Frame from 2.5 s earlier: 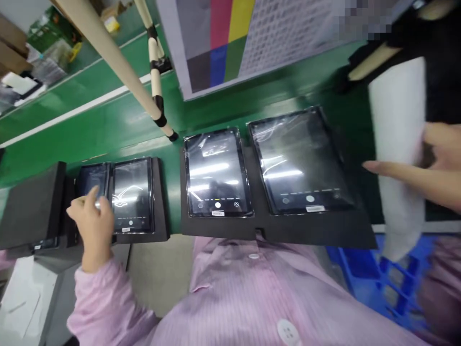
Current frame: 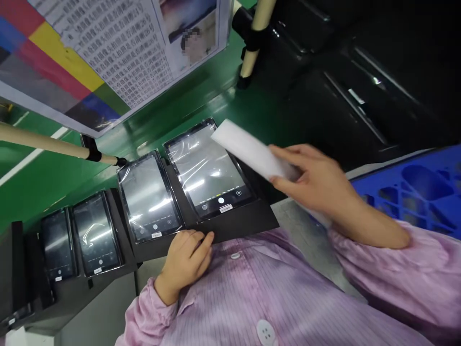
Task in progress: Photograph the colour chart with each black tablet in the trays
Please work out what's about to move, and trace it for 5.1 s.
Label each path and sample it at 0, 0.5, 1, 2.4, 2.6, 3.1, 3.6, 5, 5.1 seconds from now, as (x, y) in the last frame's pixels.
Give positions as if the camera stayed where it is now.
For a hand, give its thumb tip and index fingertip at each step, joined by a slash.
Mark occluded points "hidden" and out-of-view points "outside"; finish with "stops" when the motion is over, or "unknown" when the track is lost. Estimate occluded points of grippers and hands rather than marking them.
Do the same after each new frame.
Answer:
white foam strip: (268, 165) (277, 171) (276, 172) (270, 164) (271, 163) (251, 127) (286, 153) stops
left hand: (207, 246)/(214, 234) (218, 218)/(220, 202) (207, 228)/(212, 215) (216, 235)/(218, 219) (208, 240)/(211, 225) (169, 240)/(169, 227) (144, 233)/(120, 220) (150, 281)/(51, 268) (165, 267)/(39, 281)
right hand: (270, 175)/(266, 149) (285, 185)/(278, 167) (285, 187)/(276, 168) (277, 184)/(272, 163) (276, 184)/(271, 162) (242, 148)/(255, 120) (237, 188)/(248, 152) (209, 220)/(173, 191) (215, 211)/(174, 187)

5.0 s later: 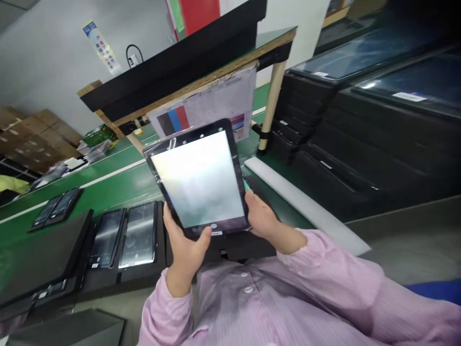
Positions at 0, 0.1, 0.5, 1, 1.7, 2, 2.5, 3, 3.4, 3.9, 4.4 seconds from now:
black tablet: (200, 181) (202, 174) (210, 167) (203, 184) (202, 218) (186, 221) (187, 216) stops
black tablet: (249, 187) (249, 187) (249, 187) (249, 187) (249, 187) (249, 187) (238, 196) (243, 192) (207, 176) (207, 163) (206, 165)
left hand: (207, 224)/(165, 202) (214, 221)/(166, 200) (221, 218)/(170, 201) (173, 218)/(163, 201) (169, 217)/(170, 207) (165, 210)/(168, 207) (242, 220)/(225, 205) (225, 212)/(216, 196) (222, 217)/(178, 195) (218, 212)/(170, 198) (219, 216)/(174, 198)
right hand: (243, 188)/(219, 191) (246, 182)/(220, 189) (249, 179)/(225, 181) (248, 188)/(220, 186) (230, 194)/(226, 168) (264, 190)/(259, 179) (257, 191)/(256, 183) (269, 201)/(270, 175) (263, 174)/(227, 177) (243, 171)/(220, 175) (245, 173)/(218, 177)

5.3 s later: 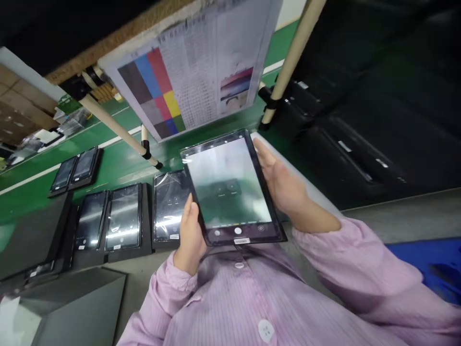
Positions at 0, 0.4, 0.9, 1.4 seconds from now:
left hand: (193, 200)/(191, 191) (199, 211)/(190, 191) (169, 212)/(169, 201) (180, 215)/(182, 205)

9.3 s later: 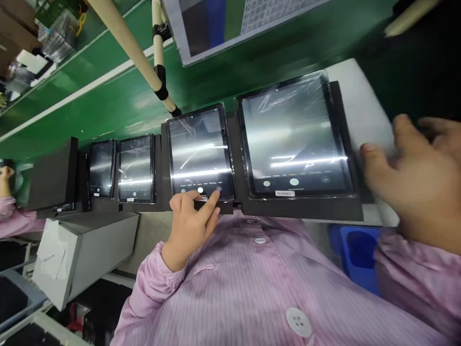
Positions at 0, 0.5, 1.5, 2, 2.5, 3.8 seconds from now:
black tablet: (200, 156) (198, 158) (203, 157) (275, 84) (269, 81) (212, 160)
left hand: (216, 206)/(219, 192) (193, 198)/(165, 164) (159, 188)/(155, 161) (245, 207)/(174, 149) (258, 185)/(169, 156) (163, 178)/(160, 155)

